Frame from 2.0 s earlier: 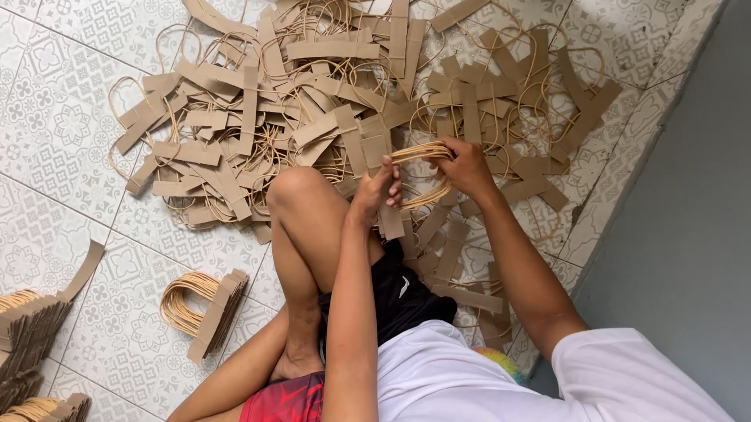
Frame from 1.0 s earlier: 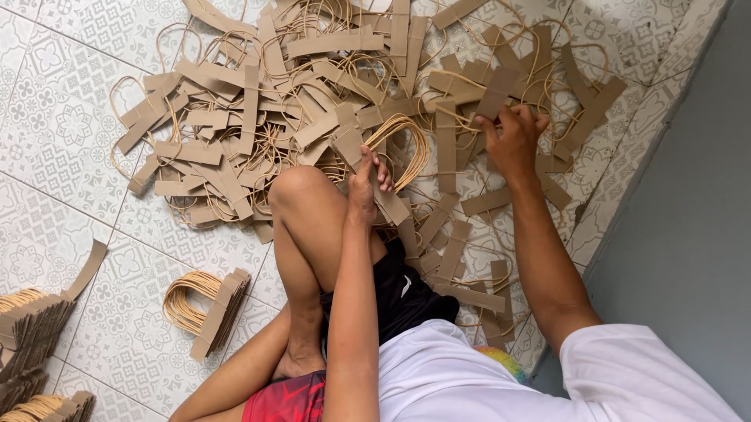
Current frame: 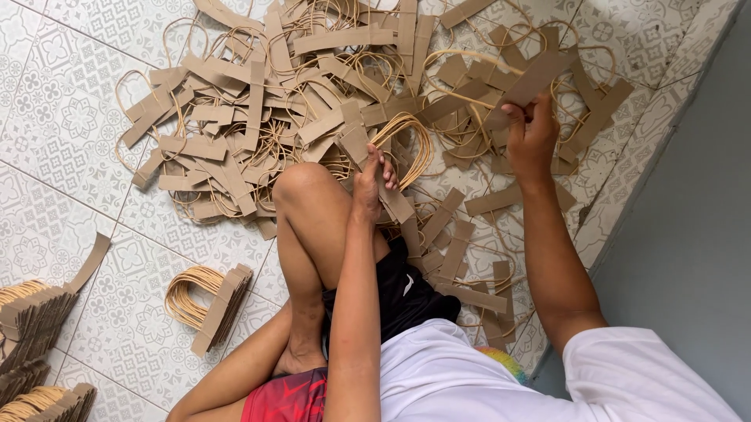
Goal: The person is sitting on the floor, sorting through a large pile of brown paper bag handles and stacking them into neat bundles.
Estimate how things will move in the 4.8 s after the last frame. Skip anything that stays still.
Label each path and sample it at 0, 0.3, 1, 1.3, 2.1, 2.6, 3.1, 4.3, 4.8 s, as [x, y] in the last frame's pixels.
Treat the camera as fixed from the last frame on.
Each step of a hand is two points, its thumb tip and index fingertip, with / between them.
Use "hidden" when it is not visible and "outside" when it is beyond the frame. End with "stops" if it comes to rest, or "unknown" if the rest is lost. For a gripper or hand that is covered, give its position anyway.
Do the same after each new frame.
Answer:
bundle of paper bag handles: [386, 165] [387, 166] [372, 172] [369, 180] [390, 188] [407, 192] [407, 195] [378, 177] [386, 190]
brown paper bag handle: [516, 89] [500, 100] [456, 128] [469, 150] [391, 187] hidden hidden hidden hidden
brown paper bag handle: hidden hidden hidden hidden hidden hidden hidden [411, 158] [385, 190]
left hand: [364, 146]/[380, 162] [365, 145]/[382, 161] [352, 170]/[359, 175] [324, 171]/[357, 179] [405, 184]/[401, 177] [386, 167]/[411, 188] [389, 169]/[402, 192] [357, 179]/[374, 165] [355, 175]/[384, 185]
right hand: [507, 98]/[520, 101] [486, 110]/[502, 117] [436, 161]/[439, 135] [489, 124]/[491, 118] [384, 177]/[382, 120] [430, 161]/[442, 157] [427, 174]/[438, 164] [453, 140]/[451, 119] [402, 177]/[432, 131]

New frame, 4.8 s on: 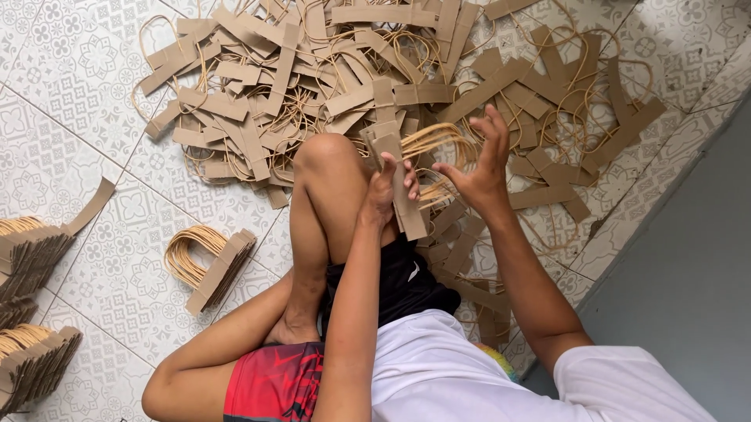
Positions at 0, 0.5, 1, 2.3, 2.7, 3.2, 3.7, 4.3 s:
bundle of paper bag handles: [410, 173] [421, 182] [421, 174] [423, 183] [423, 182] [426, 181] [411, 166] [414, 165]
brown paper bag handle: [483, 90] [483, 90] [483, 90] [483, 90] [483, 90] [483, 90] [483, 90] [519, 87]
left hand: [381, 153]/[408, 168] [390, 160]/[423, 175] [432, 176]/[428, 177] [431, 174]/[441, 177] [435, 179]/[436, 185] [437, 170]/[444, 181] [390, 145]/[401, 163] [393, 145]/[411, 158]
right hand: [431, 161]/[471, 118] [454, 155]/[442, 141] [398, 169]/[409, 112] [406, 150]/[400, 115] [400, 159]/[398, 116] [404, 144]/[400, 123] [510, 130]/[530, 114] [590, 92]/[586, 81]

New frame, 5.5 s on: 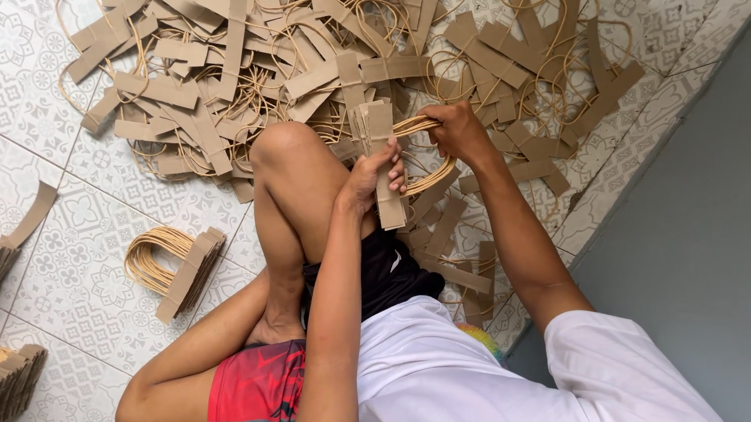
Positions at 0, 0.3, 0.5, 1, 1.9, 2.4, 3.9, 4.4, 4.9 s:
bundle of paper bag handles: [397, 162] [399, 163] [399, 165] [381, 149] [380, 146] [383, 149] [360, 146] [357, 147] [364, 146]
brown paper bag handle: [446, 89] [446, 89] [446, 89] [446, 89] [442, 94] [383, 149] hidden hidden hidden
brown paper bag handle: [434, 195] [434, 195] [434, 195] [434, 195] [434, 195] [434, 195] [434, 195] [486, 139] [437, 110]
left hand: [392, 136]/[394, 158] [389, 132]/[391, 159] [393, 135]/[393, 162] [354, 127]/[370, 148] [360, 135]/[392, 128] [381, 138]/[391, 140] [319, 138]/[348, 148] [320, 140]/[349, 146] [339, 141]/[366, 134]
right hand: [431, 124]/[417, 125] [418, 137]/[424, 124] [416, 139]/[421, 134] [458, 117]/[458, 95] [535, 69]/[536, 52] [412, 133]/[446, 76] [415, 177]/[413, 166] [517, 82]/[517, 80] [489, 97]/[485, 97]

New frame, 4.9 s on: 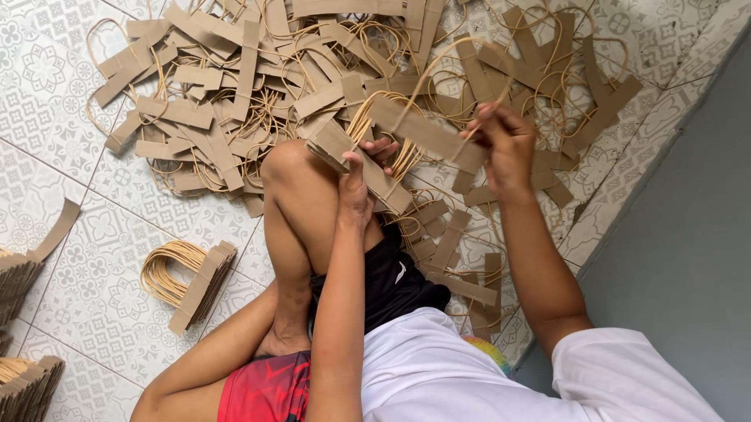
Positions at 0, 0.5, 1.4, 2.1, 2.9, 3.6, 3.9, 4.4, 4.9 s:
bundle of paper bag handles: [367, 158] [376, 156] [399, 181] [383, 162] [378, 160] [372, 159] [373, 160] [391, 177] [397, 182]
brown paper bag handle: [437, 122] [378, 157] hidden hidden hidden hidden hidden hidden hidden
brown paper bag handle: hidden hidden hidden [479, 140] [476, 99] [387, 150] [378, 149] hidden hidden
left hand: [343, 154]/[370, 146] [353, 146]/[371, 145] [391, 154]/[394, 179] [357, 146]/[374, 161] [350, 146]/[370, 158] [341, 161]/[377, 148] [374, 158]/[372, 135] [383, 157]/[397, 170] [396, 159]/[392, 182]
right hand: [487, 107]/[483, 107] [408, 158]/[424, 141] [440, 149]/[443, 153] [496, 121]/[498, 116] [494, 110]/[495, 106] [428, 146]/[418, 139] [420, 147]/[411, 144] [402, 155]/[404, 112] [411, 181]/[409, 146]

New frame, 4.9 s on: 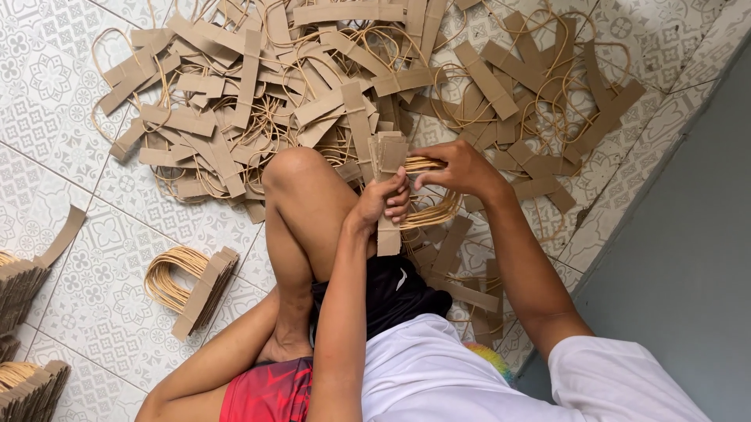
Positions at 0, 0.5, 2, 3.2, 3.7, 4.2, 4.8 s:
bundle of paper bag handles: [402, 191] [405, 191] [383, 170] [392, 171] [402, 183] [399, 186] [396, 188]
brown paper bag handle: [486, 80] [486, 80] [467, 117] [397, 175] hidden hidden hidden
left hand: [401, 168]/[398, 191] [400, 170]/[397, 189] [370, 155]/[378, 171] [376, 175]/[394, 159] [394, 196]/[407, 173] [401, 200]/[400, 161] [404, 188]/[395, 190]
right hand: [416, 190]/[415, 155] [421, 140]/[416, 128] [467, 137]/[469, 124] [422, 152]/[466, 106] [426, 157]/[415, 131] [385, 156]/[387, 120] [386, 181]/[401, 111]

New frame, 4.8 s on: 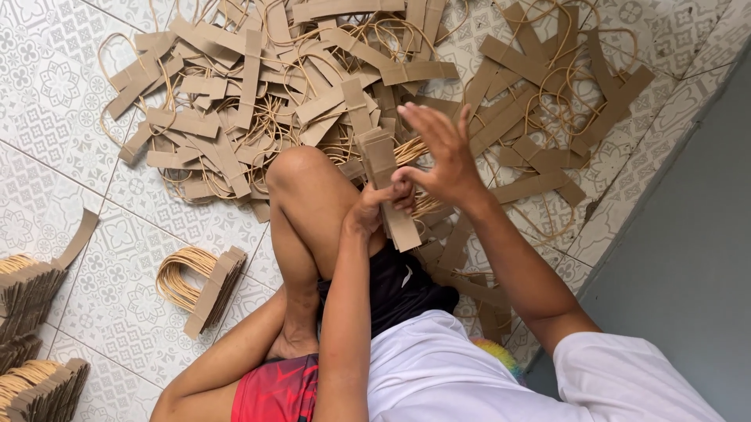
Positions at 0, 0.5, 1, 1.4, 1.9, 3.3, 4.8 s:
bundle of paper bag handles: [397, 185] [397, 186] [398, 186] [402, 188] [372, 167] [389, 176] [389, 177]
left hand: [405, 185]/[396, 188] [381, 161]/[387, 182] [379, 162]/[387, 182] [388, 166]/[392, 187] [341, 152]/[360, 167] [375, 167]/[386, 159] [367, 159]/[381, 169]
right hand: [386, 179]/[399, 108] [425, 159]/[417, 114] [431, 152]/[420, 145] [434, 153]/[443, 163] [440, 179]/[442, 175] [425, 140]/[437, 126] [503, 120]/[508, 123]

